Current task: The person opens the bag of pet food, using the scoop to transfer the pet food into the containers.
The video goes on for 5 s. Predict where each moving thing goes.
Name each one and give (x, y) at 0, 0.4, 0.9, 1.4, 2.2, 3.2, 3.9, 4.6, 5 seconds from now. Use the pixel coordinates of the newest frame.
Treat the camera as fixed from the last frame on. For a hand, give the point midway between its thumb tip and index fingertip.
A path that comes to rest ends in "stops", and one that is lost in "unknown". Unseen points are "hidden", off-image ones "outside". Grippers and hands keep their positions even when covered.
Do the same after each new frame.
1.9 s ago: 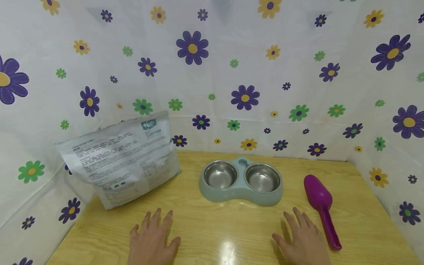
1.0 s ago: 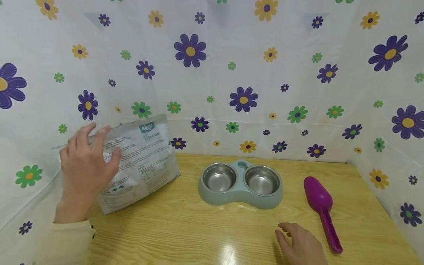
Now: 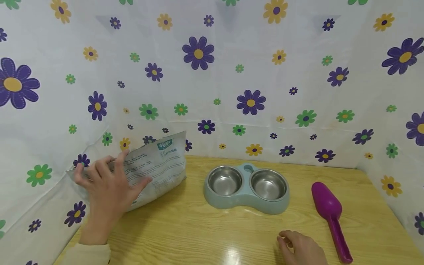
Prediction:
teal and white pet food bag: (136, 172) (143, 181) (149, 179) (157, 172) (163, 185) (164, 184) (164, 184) (159, 178) (155, 179)
left hand: (136, 162) (148, 178) (158, 174) (162, 175) (173, 207) (166, 218) (171, 215) (169, 206) (167, 203)
right hand: (267, 231) (267, 232) (268, 232) (246, 222) (191, 200) (188, 203) (192, 194) (189, 186) (186, 188)

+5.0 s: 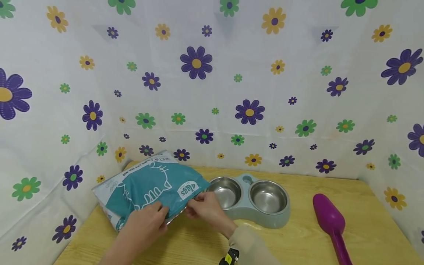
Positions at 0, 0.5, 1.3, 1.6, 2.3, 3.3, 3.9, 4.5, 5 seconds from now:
left hand: (162, 217) (163, 217) (162, 214) (165, 215) (166, 211) (157, 210) (160, 195) (157, 188) (154, 188)
right hand: (183, 200) (186, 202) (182, 205) (177, 209) (178, 210) (189, 207) (189, 207) (195, 205) (196, 207)

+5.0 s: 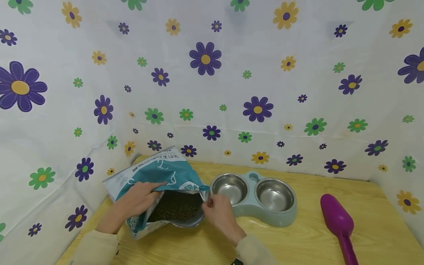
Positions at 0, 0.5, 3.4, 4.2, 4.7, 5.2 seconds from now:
magenta plastic scoop: (340, 223) (340, 223) (324, 210) (213, 221) (204, 221) (194, 219)
right hand: (202, 203) (208, 205) (317, 228) (227, 234) (215, 227) (203, 222)

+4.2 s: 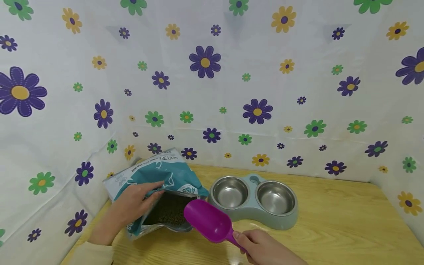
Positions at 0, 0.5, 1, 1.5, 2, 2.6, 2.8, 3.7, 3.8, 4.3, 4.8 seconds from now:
magenta plastic scoop: (215, 225) (205, 224) (196, 223) (193, 221) (196, 223) (217, 221) (235, 211) (250, 196) (248, 194) (246, 193) (248, 190)
right hand: (228, 237) (216, 231) (204, 225) (204, 229) (210, 234) (235, 232) (251, 224) (259, 199) (257, 198) (250, 197) (250, 197)

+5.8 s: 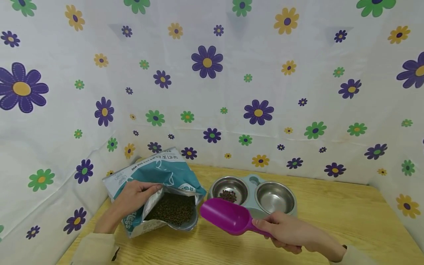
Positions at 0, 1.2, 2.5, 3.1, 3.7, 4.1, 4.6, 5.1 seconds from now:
magenta plastic scoop: (233, 219) (197, 223) (195, 226) (203, 221) (245, 197) (246, 193) (248, 189) (248, 188)
right hand: (250, 224) (209, 224) (211, 234) (223, 231) (259, 205) (257, 200) (257, 198) (254, 197)

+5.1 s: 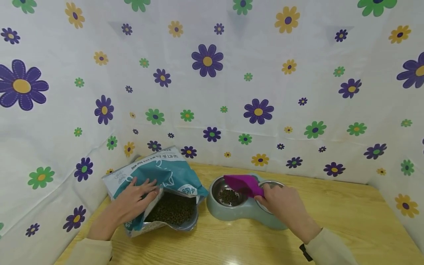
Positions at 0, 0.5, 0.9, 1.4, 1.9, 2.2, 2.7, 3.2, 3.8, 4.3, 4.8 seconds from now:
magenta plastic scoop: (247, 187) (246, 184) (231, 198) (207, 218) (199, 218) (195, 220) (192, 218) (191, 221) (191, 224) (203, 225) (236, 213)
right hand: (253, 196) (253, 197) (243, 210) (219, 226) (203, 227) (199, 227) (201, 227) (204, 232) (205, 236) (220, 234) (251, 224)

